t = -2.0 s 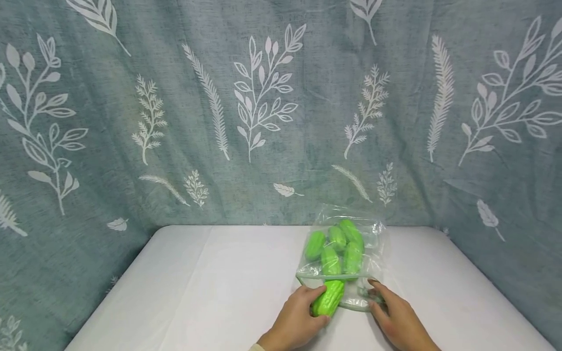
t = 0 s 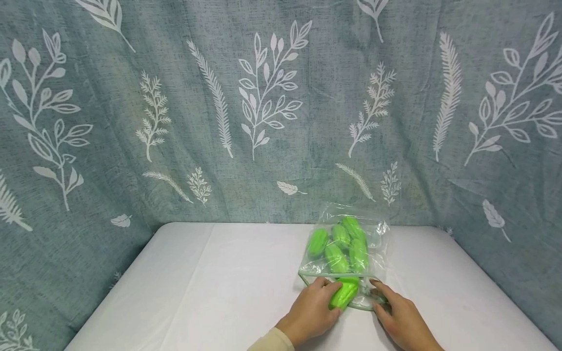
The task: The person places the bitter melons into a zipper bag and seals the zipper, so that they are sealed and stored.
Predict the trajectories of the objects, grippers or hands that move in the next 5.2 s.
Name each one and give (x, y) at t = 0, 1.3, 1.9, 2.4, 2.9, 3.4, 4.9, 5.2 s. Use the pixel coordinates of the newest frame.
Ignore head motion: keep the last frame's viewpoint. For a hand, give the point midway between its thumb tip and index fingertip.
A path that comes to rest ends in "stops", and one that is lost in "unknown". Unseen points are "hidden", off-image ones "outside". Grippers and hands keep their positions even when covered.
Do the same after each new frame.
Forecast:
green bitter melon: (344, 293) (349, 293) (349, 291) (349, 289) (346, 287) (345, 285) (344, 281) (344, 280)
left hand: (346, 292) (349, 296) (354, 316) (351, 312) (345, 305) (343, 300) (337, 308) (335, 306)

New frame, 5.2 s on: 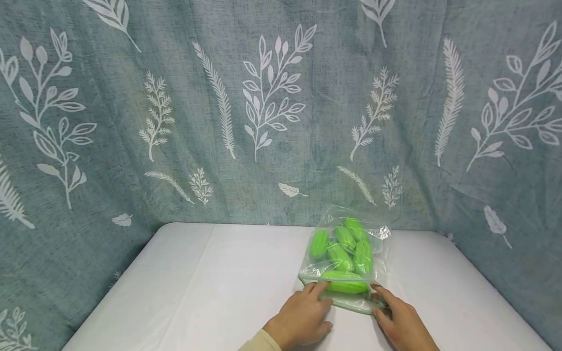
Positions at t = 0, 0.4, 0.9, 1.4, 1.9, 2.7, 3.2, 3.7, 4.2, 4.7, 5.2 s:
left hand: (336, 309) (339, 307) (344, 308) (349, 314) (348, 313) (348, 313) (346, 314) (345, 313) (341, 308) (351, 308) (367, 300)
right hand: (373, 294) (373, 294) (374, 294) (374, 294) (374, 294) (375, 297) (382, 304) (389, 309) (390, 308) (393, 310) (394, 310)

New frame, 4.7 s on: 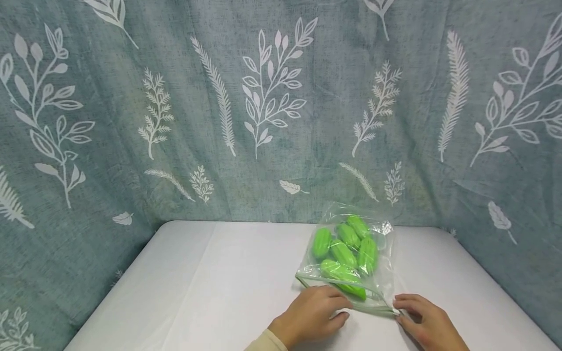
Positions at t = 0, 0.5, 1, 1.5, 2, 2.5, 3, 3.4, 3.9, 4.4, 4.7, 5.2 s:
left hand: (354, 306) (369, 298) (384, 294) (385, 298) (384, 299) (386, 298) (389, 299) (390, 299) (393, 300) (395, 299) (395, 299) (389, 297)

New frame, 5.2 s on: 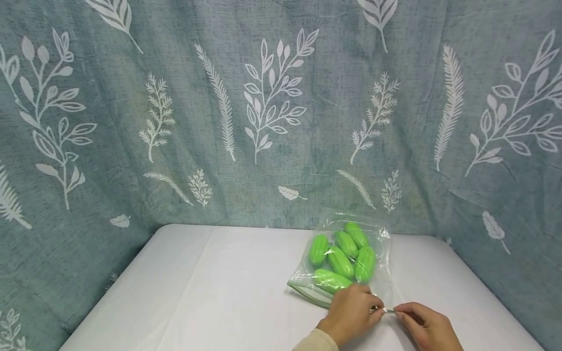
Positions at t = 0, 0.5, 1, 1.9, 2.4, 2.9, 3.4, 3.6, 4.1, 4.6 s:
left hand: (386, 303) (384, 302) (386, 304) (379, 297) (372, 295) (373, 295) (371, 296) (368, 295) (358, 292) (349, 289)

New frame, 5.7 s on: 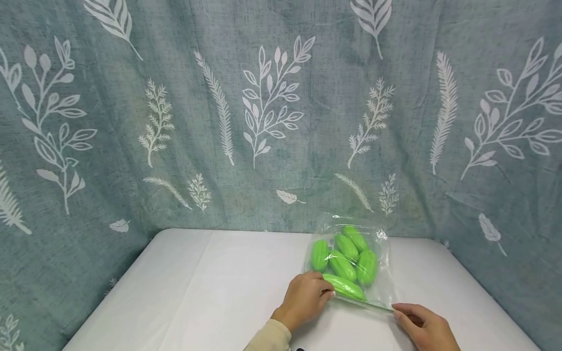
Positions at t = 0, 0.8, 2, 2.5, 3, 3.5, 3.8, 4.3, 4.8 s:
left hand: (339, 289) (333, 287) (331, 288) (326, 287) (321, 286) (318, 285) stops

